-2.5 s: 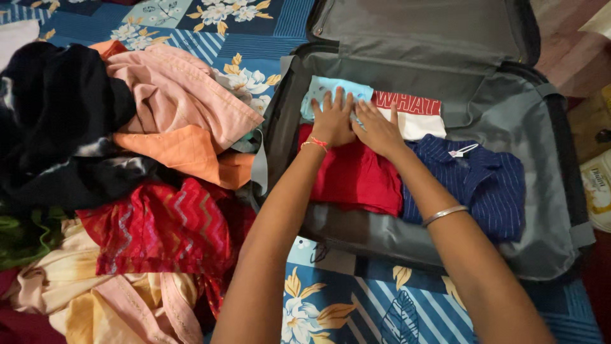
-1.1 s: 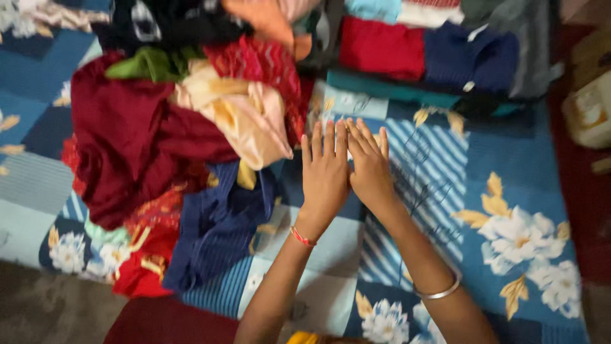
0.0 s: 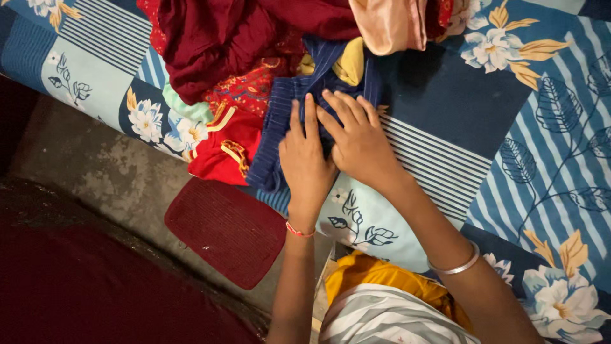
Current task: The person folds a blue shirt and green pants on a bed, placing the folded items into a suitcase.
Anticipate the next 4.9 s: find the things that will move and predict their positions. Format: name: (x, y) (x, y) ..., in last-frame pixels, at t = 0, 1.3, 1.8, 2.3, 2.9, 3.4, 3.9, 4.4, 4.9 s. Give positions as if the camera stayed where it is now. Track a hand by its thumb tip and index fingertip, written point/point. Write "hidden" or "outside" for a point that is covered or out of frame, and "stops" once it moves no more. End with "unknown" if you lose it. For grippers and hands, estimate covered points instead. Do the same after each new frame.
navy pinstriped pants: (310, 105) outside outside outside outside outside outside outside (558, 108)
left hand: (330, 141)/(309, 97) (523, 189)/(584, 147) (558, 153)/(576, 135) outside outside outside outside outside (579, 35)/(567, 20)
right hand: (336, 138)/(321, 104) outside (575, 236)/(608, 194) outside outside outside outside outside outside

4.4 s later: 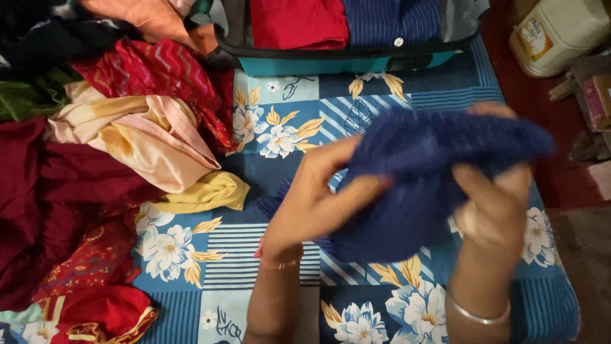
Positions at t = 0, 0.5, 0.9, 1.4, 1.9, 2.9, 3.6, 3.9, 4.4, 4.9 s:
navy pinstriped pants: (411, 177) (360, 167) (359, 170) (361, 165) (360, 162) (355, 165) (352, 195) (350, 190) (373, 197) (373, 198)
left hand: (377, 179)/(382, 155) (343, 118)/(336, 108) (351, 123)/(325, 100) (338, 142)/(330, 132) (348, 186)/(327, 159) (310, 182)/(318, 143) (310, 184)/(325, 144) (334, 180)/(331, 154) (351, 246)/(341, 213) (366, 252)/(349, 251)
right hand: (452, 164)/(468, 114) (371, 119)/(384, 91) (368, 119)/(394, 88) (384, 138)/(393, 113) (389, 208)/(396, 174) (368, 217)/(371, 194) (377, 248)/(370, 238) (365, 224)/(369, 198) (410, 225)/(417, 208) (402, 221)/(406, 204)

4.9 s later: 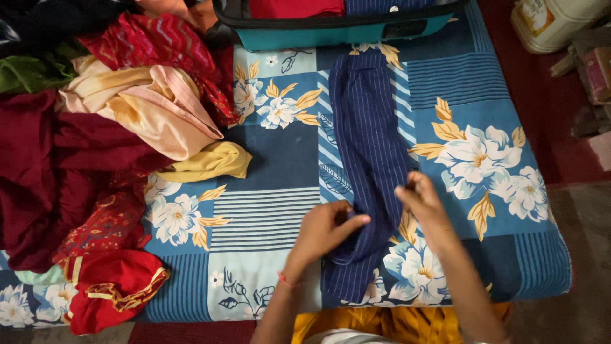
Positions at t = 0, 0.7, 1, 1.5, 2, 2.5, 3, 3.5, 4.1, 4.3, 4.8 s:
navy pinstriped pants: (370, 167) (374, 169) (369, 169) (370, 172) (394, 72) (400, 23) (375, 38) (369, 147) (364, 181) (363, 182) (362, 161)
left hand: (363, 216)/(347, 217) (363, 148)/(365, 144) (346, 153)/(347, 150) (345, 153)/(348, 154) (341, 38)/(347, 30) outside outside (334, 178)/(314, 167) (357, 162)/(336, 136) (356, 166)/(341, 144) (348, 116)/(325, 93)
right hand: (398, 190)/(402, 176) (401, 148)/(397, 142) (403, 153)/(400, 142) (403, 158)/(399, 153) (432, 70)/(440, 44) (469, 0)/outside (429, 9)/outside (432, 180)/(428, 166) (382, 165)/(386, 155) (374, 174)/(387, 159) (369, 119)/(378, 101)

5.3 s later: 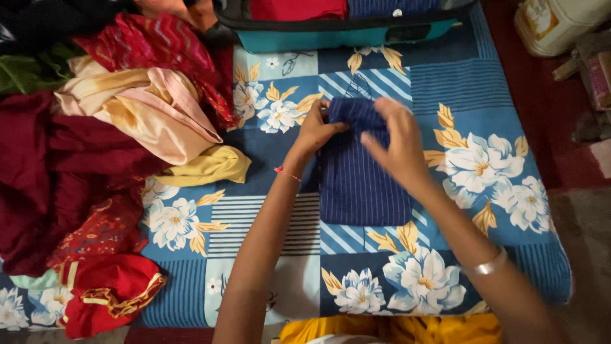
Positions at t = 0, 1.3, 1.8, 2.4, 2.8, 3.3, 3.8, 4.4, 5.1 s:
navy pinstriped pants: (361, 167) (363, 199) (368, 194) (360, 152) (364, 151) (361, 153) (368, 159) (344, 110) (350, 136)
left hand: (346, 126)/(335, 107) (332, 223)/(359, 201) (334, 204)/(351, 176) (322, 148)/(308, 119) (369, 174)/(352, 130) (358, 181)/(322, 136) (343, 185)/(333, 143) (332, 137)/(300, 109) (346, 175)/(333, 138)
right hand: (364, 146)/(378, 110) (405, 203)/(375, 193) (396, 204)/(381, 182) (387, 144)/(409, 115) (383, 170)/(394, 155) (379, 170)/(397, 160) (401, 168)/(410, 156) (389, 121)/(398, 109) (392, 145)/(397, 145)

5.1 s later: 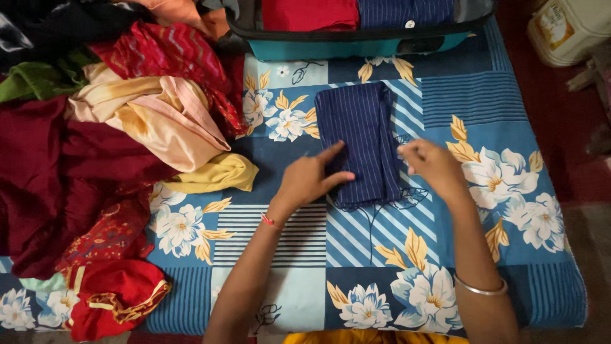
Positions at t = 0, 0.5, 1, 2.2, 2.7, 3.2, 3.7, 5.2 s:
left hand: (354, 182)/(340, 145) (360, 188)/(355, 178) (361, 167)/(354, 165) (366, 198)/(383, 182) (371, 211)/(380, 206) (362, 191)/(361, 153) (354, 160)/(340, 134) (335, 156)/(325, 154)
right hand: (400, 153)/(405, 152) (384, 157)/(386, 134) (381, 155)/(382, 129) (394, 159)/(384, 159) (391, 157)/(384, 158) (380, 155)/(386, 125) (375, 157)/(383, 122) (372, 166)/(371, 139)

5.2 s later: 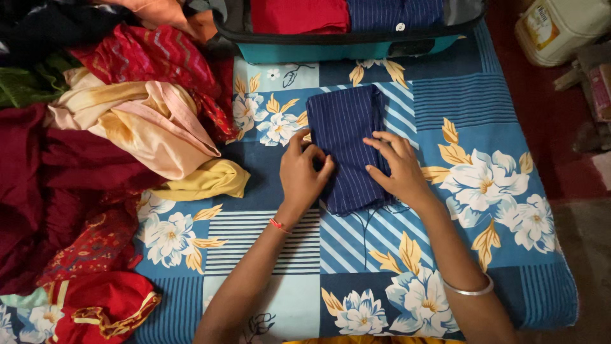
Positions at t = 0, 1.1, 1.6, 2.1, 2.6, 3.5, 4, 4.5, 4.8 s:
navy pinstriped pants: (348, 148) (352, 143) (357, 141) (365, 178) (369, 185) (362, 182) (370, 168) outside outside
left hand: (330, 159)/(320, 157) (340, 135)/(305, 105) (334, 129)/(325, 110) (325, 189)/(334, 180) (333, 230)/(352, 208) (360, 206)/(315, 168) (355, 174)/(342, 151) outside outside
right hand: (367, 169)/(365, 141) (362, 140)/(391, 98) (366, 125)/(376, 98) (394, 177)/(387, 164) (418, 180)/(395, 183) (378, 194)/(405, 163) (393, 172)/(397, 143) outside outside

